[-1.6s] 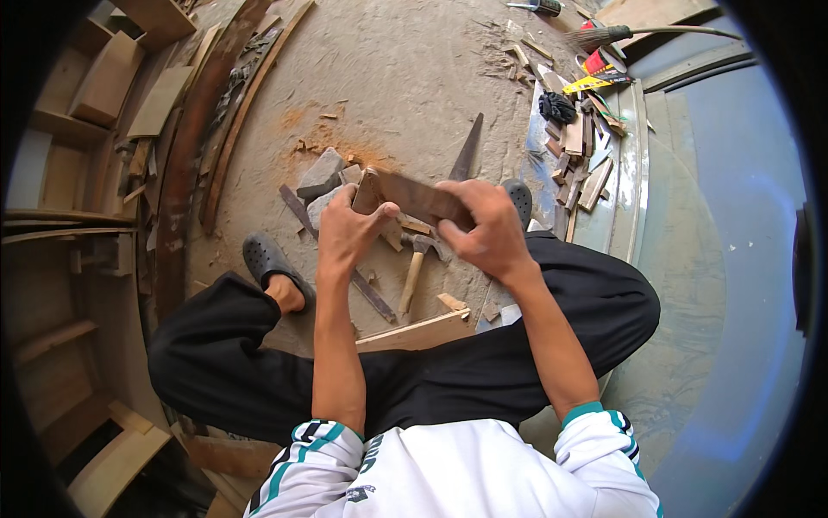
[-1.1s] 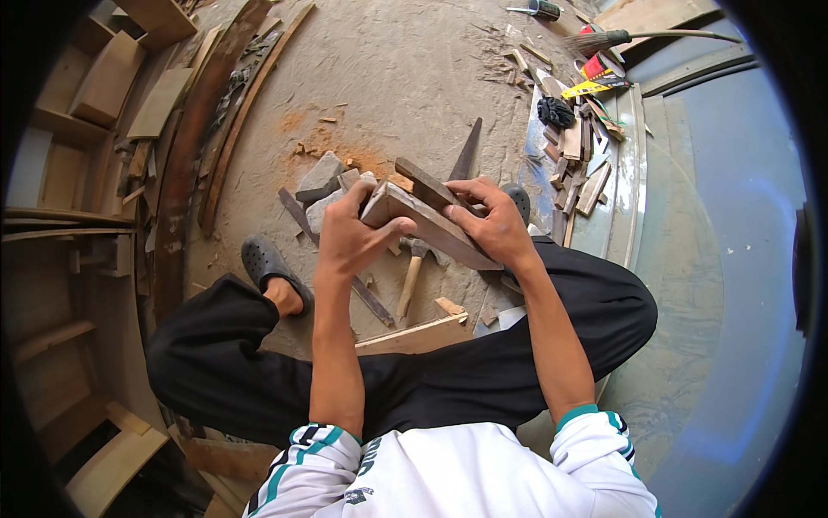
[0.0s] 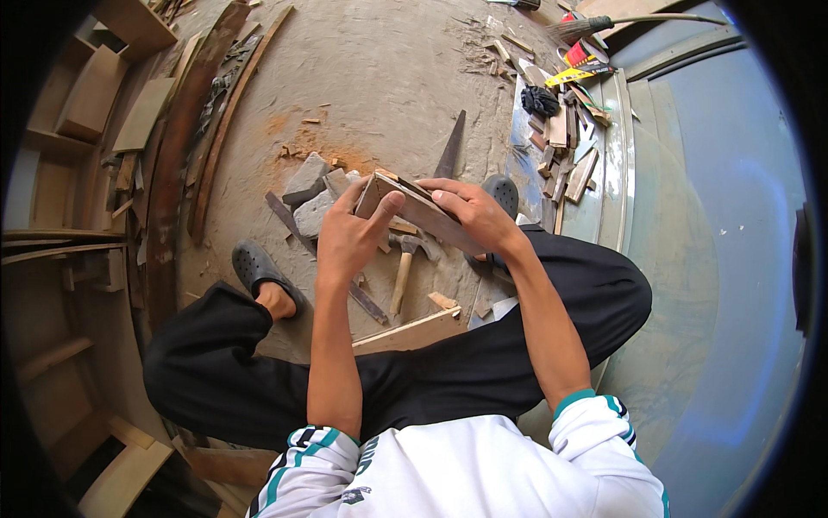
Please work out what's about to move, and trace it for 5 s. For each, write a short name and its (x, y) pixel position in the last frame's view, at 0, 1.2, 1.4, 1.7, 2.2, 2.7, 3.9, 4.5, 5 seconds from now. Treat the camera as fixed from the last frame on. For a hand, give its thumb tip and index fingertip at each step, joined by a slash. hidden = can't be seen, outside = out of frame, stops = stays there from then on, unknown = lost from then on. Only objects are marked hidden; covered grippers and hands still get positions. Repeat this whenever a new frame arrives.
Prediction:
left hand: (404, 194)/(380, 185) (389, 191)/(376, 201) (387, 191)/(368, 198) (392, 189)/(380, 203) (384, 185)/(377, 202) (396, 209)/(367, 171) (384, 191)/(363, 159) (395, 202)/(368, 162) (400, 213)/(369, 172)
right hand: (437, 193)/(418, 189) (435, 196)/(406, 189) (438, 191)/(407, 188) (439, 193)/(412, 188) (438, 193)/(408, 190) (440, 211)/(415, 184) (435, 207)/(422, 189) (441, 211)/(424, 186) (442, 218)/(426, 186)

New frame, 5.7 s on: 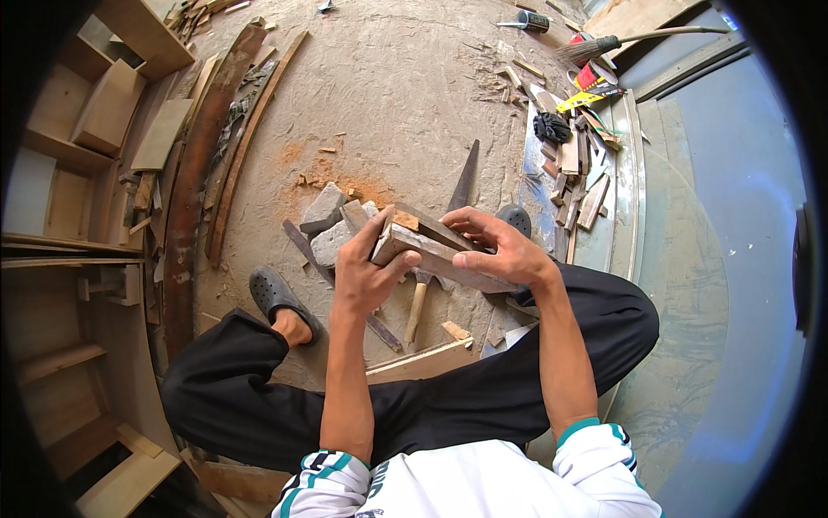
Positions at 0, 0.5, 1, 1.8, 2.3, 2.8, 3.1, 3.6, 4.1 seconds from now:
L-shaped bundle of wooden slats: (417, 240) (437, 244) (440, 244) (426, 244) (422, 242) (412, 249) stops
left hand: (422, 254)/(394, 208) (451, 277)/(425, 211) (449, 256)/(424, 223) (425, 239)/(422, 242) (427, 243)/(423, 244) (416, 250)/(414, 246) stops
right hand: (454, 265)/(443, 226) (448, 285)/(442, 222) (446, 273)/(437, 229) (434, 246)/(432, 244) (434, 255)/(438, 231) (425, 264)/(421, 242) stops

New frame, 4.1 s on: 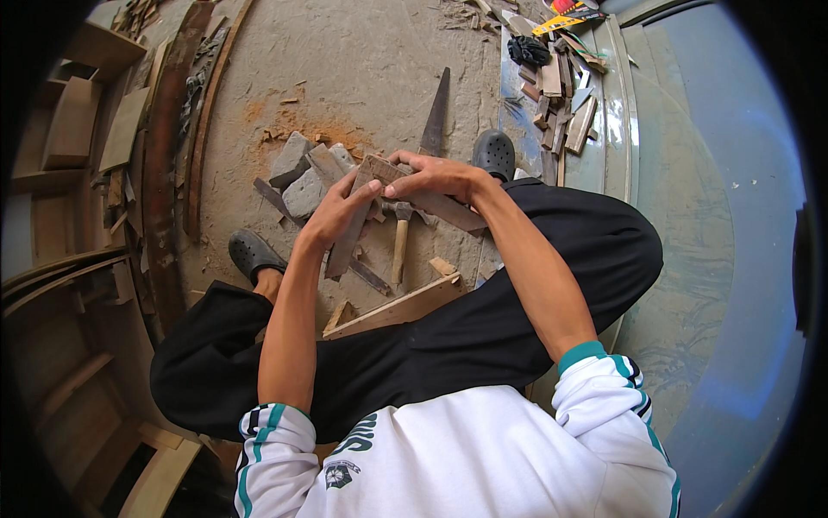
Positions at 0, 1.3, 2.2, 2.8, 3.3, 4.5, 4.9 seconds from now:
L-shaped bundle of wooden slats: (376, 177) (384, 182) (384, 180) (391, 184) (390, 183) (397, 178) (398, 178)
left hand: (379, 180)/(378, 182) (390, 190)/(387, 208) (395, 207)/(390, 189) (397, 220)/(381, 172) (394, 227)/(381, 126) (391, 216)/(382, 128) (392, 214)/(382, 126)
right hand: (387, 192)/(383, 174) (397, 193)/(401, 161) (398, 196)/(389, 172) (403, 212)/(389, 166) (405, 218)/(389, 155) (406, 208)/(389, 155) (405, 206)/(390, 155)

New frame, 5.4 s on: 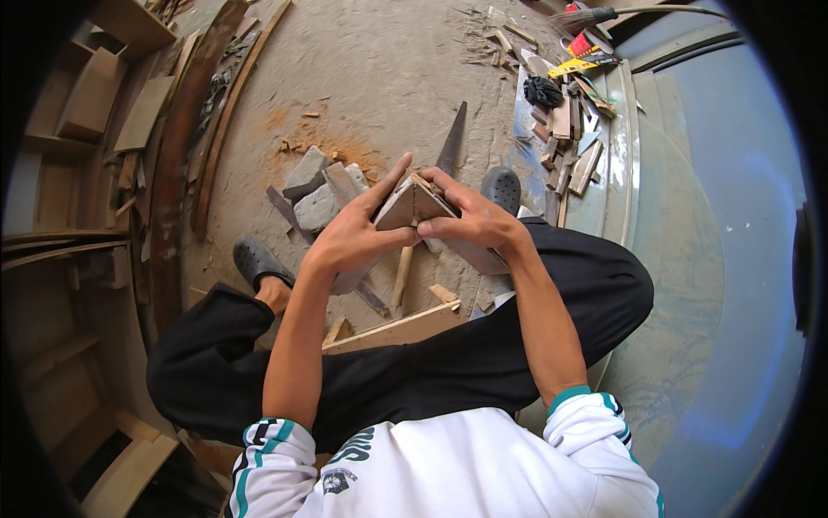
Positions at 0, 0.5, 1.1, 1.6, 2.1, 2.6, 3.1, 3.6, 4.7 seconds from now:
L-shaped bundle of wooden slats: (415, 206) (412, 204) (386, 196) (389, 195) (395, 195) (398, 199) (419, 225) (435, 249) (421, 225)
left hand: (407, 239)/(406, 158) (411, 238)/(405, 156) (394, 219)/(383, 173) (396, 208)/(388, 215) (397, 205)/(395, 222) (402, 228)/(390, 186) (424, 272)/(412, 164) (431, 295)/(452, 188) (430, 276)/(429, 158)
right hand: (422, 234)/(410, 185) (420, 231)/(411, 184) (399, 211)/(394, 191) (400, 202)/(403, 188) (405, 209)/(400, 181) (410, 238)/(399, 168) (433, 260)/(429, 173) (445, 283)/(447, 190) (428, 267)/(432, 173)

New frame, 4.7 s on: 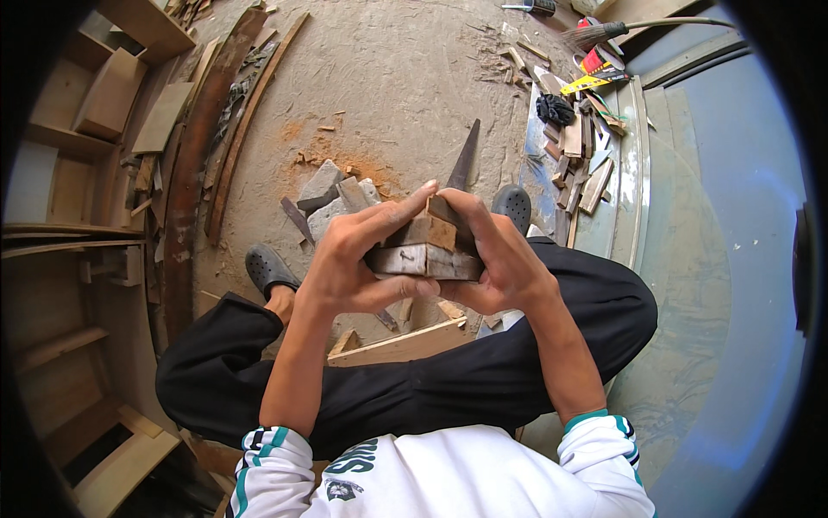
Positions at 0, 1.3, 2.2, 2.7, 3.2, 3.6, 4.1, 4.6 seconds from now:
L-shaped bundle of wooden slats: (427, 246) (413, 222) (416, 231) (402, 226) (401, 226) (428, 243) (452, 272) (445, 292)
left hand: (435, 295)/(436, 182) (408, 197)/(406, 201) (391, 201)/(419, 240) (373, 193)/(409, 239) (377, 196)/(409, 234) (396, 227)/(419, 228) (430, 282)/(435, 253) (428, 319)/(424, 280)
right hand: (433, 287)/(439, 196) (423, 233)/(419, 216) (426, 246)/(420, 222) (416, 244)/(411, 216) (415, 245)/(404, 220) (448, 279)/(423, 200) (468, 296)/(445, 229) (466, 287)/(456, 266)

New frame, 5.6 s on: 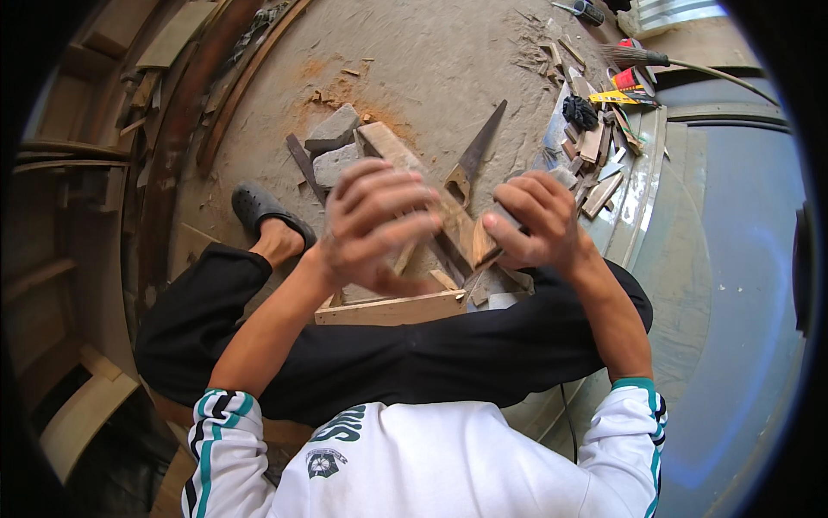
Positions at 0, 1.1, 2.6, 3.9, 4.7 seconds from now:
L-shaped bundle of wooden slats: (459, 236) (488, 199) (526, 239) (501, 178) (502, 200)
left hand: (432, 257)/(424, 202) (412, 186)/(411, 184) (522, 222)/(528, 212) (523, 233)/(526, 220) (516, 253)/(523, 247)
right hand: (490, 222)/(483, 219) (508, 218)/(515, 194) (548, 213)/(543, 233) (544, 208)/(541, 221) (546, 209)/(540, 221)

